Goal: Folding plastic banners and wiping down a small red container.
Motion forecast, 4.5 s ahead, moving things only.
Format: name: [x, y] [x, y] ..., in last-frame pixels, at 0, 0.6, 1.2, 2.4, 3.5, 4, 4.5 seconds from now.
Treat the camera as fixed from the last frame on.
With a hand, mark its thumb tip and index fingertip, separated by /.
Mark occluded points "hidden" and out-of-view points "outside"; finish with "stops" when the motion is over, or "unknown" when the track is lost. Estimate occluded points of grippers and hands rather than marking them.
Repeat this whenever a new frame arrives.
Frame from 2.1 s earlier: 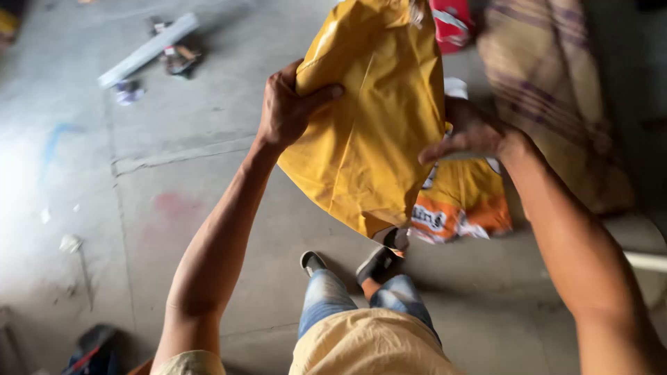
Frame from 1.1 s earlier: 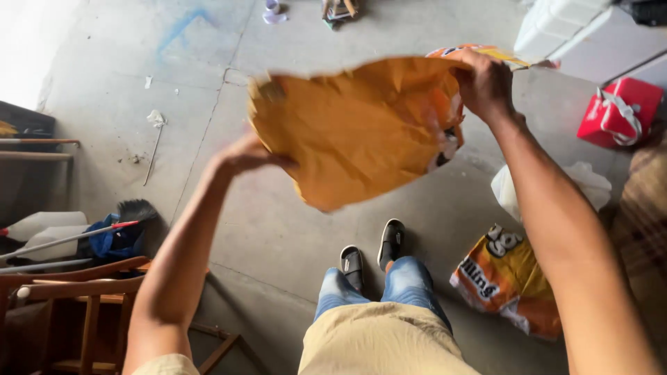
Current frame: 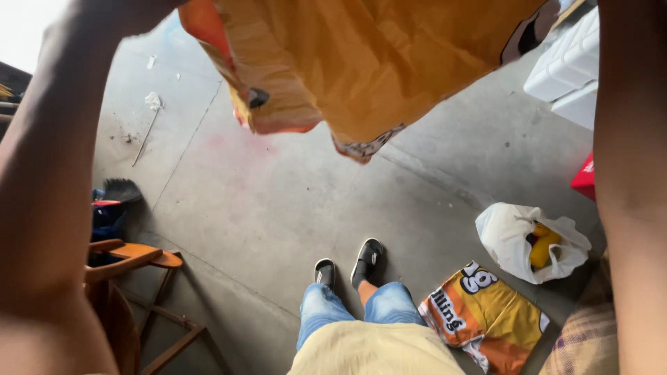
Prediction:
yellow and orange printed plastic banner: [405, 152] [430, 188] [438, 210] [402, 182] [334, 160] [338, 171] [387, 180]

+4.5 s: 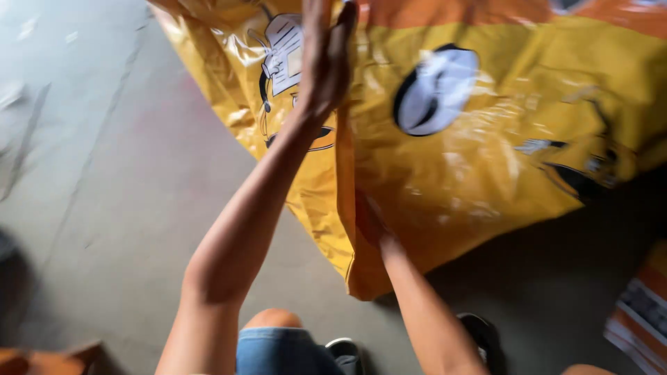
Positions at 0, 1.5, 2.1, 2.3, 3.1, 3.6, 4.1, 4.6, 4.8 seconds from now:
yellow and orange printed plastic banner: [406, 125] [470, 129] [474, 122] [478, 122] [459, 134] [453, 120] [462, 121] [461, 108] [469, 92]
left hand: [330, 25]/outside [406, 190]/[372, 169] [378, 130]/[365, 122] [368, 113]/[355, 83] [378, 195]/[372, 161] [359, 214]/[351, 186] [405, 188]/[407, 154] [415, 193]/[409, 164] [415, 196]/[408, 168]
right hand: [362, 207]/[348, 189] [598, 209]/[614, 222] [535, 195]/[533, 193] [495, 208]/[493, 205] [406, 175]/[423, 150] [386, 150]/[400, 122] [520, 205]/[566, 223] [546, 168]/[570, 161] [573, 143]/[582, 135]

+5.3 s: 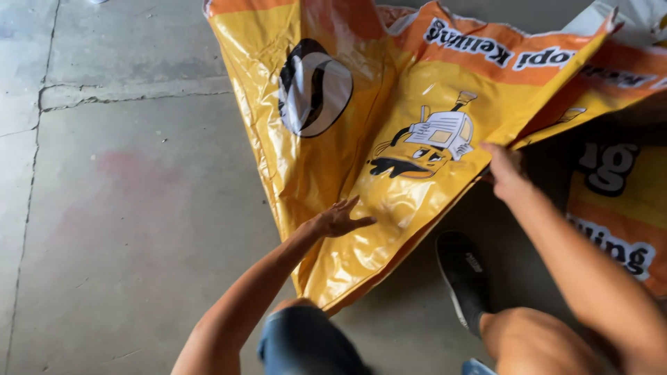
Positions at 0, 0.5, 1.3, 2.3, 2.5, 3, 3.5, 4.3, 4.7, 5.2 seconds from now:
yellow and orange printed plastic banner: [380, 135] [339, 145] [299, 167] [302, 168] [304, 178] [313, 179] [315, 181] [310, 202] [297, 205] [289, 231]
left hand: [374, 228]/[360, 203] [327, 267]/[323, 249] [293, 286]/[263, 276] [293, 282]/[263, 279] [313, 276]/[282, 271] [343, 273]/[309, 265] [343, 270]/[306, 262] [292, 318]/[262, 312] outside outside
right hand: [476, 146]/[477, 145] [331, 169]/[341, 180] [280, 199]/[254, 165] [283, 203]/[265, 172] [284, 214]/[269, 183] [348, 174]/[336, 144] [348, 169]/[341, 138] [324, 263]/[310, 234] [278, 319]/[253, 293] [263, 346]/[247, 316]

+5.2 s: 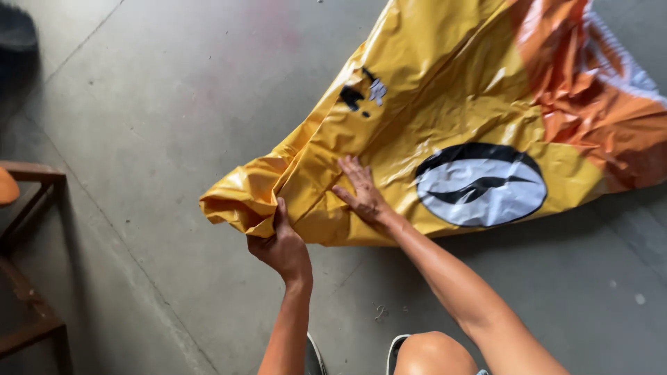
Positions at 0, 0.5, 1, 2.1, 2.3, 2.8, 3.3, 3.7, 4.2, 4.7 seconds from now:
yellow and orange printed plastic banner: [453, 130] [476, 119] [491, 118] [440, 121] [430, 119] [475, 110] [457, 115] [455, 113] [457, 112] [490, 49]
left hand: [281, 199]/[271, 194] [458, 136]/[440, 118] [381, 162]/[350, 156] [341, 152]/[328, 145] [374, 124]/[355, 120] [528, 92]/[494, 75] [489, 135]/[508, 85] [439, 87]/[451, 48] outside/[424, 7] outside
right hand: [333, 188]/[338, 157] [452, 168]/[441, 157] [411, 147]/[429, 108] [384, 148]/[395, 126] [382, 150]/[382, 135] [592, 135]/[542, 116] [582, 132]/[617, 115] [522, 138]/[532, 140] [542, 149]/[539, 142] [631, 64]/[626, 71]

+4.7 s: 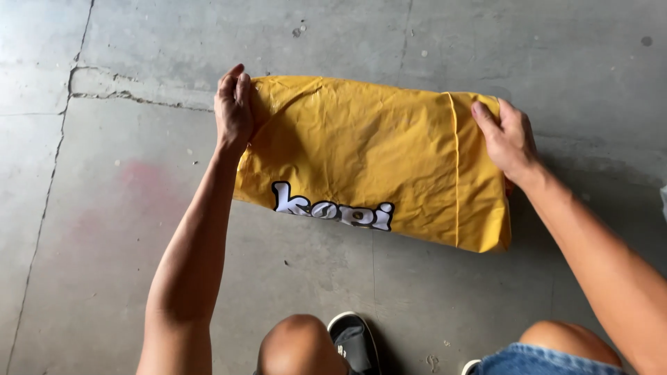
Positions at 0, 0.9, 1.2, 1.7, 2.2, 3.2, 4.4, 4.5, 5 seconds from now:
yellow and orange printed plastic banner: [370, 161] [352, 147] [352, 142] [352, 141] [357, 139] [358, 149] [363, 168] [353, 164] [322, 116]
left hand: [246, 73]/[250, 80] [277, 63]/[268, 72] [278, 67]/[269, 75] [346, 114]/[336, 80] [364, 145]/[353, 112] [364, 149]/[352, 114] [353, 178]/[335, 133] [342, 170]/[326, 128] [277, 131]/[292, 108]
right hand: [478, 111]/[476, 113] [437, 97]/[446, 111] [433, 96]/[443, 107] [429, 107]/[440, 118] [375, 131]/[398, 102] [471, 163]/[496, 160] [444, 168]/[408, 158] [428, 164]/[397, 155] [349, 131]/[336, 128]

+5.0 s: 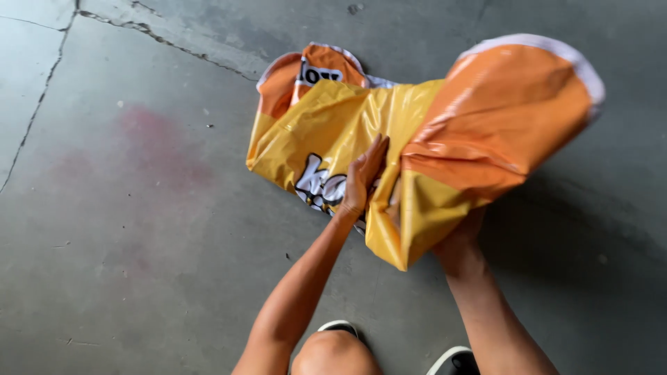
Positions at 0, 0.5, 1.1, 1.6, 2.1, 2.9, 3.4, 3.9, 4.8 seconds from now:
yellow and orange printed plastic banner: [406, 151] [328, 108] [319, 108] [342, 114] [345, 106] [344, 113] [362, 143] [391, 160] [396, 152]
left hand: [361, 157]/[376, 132] [307, 146]/[322, 131] [243, 121]/[241, 128] [265, 82]/[263, 90] [269, 78]/[266, 94] [297, 139]/[303, 147] [336, 182]/[333, 184] [326, 182]/[320, 185] [375, 156]/[362, 124]
right hand: [430, 175]/[411, 163] [282, 92]/[320, 63] [301, 104]/[308, 80] [335, 114]/[351, 83] [335, 114]/[353, 84] [342, 126]/[359, 94] [398, 175]/[388, 176] [441, 191]/[432, 193] [392, 172]/[419, 137]

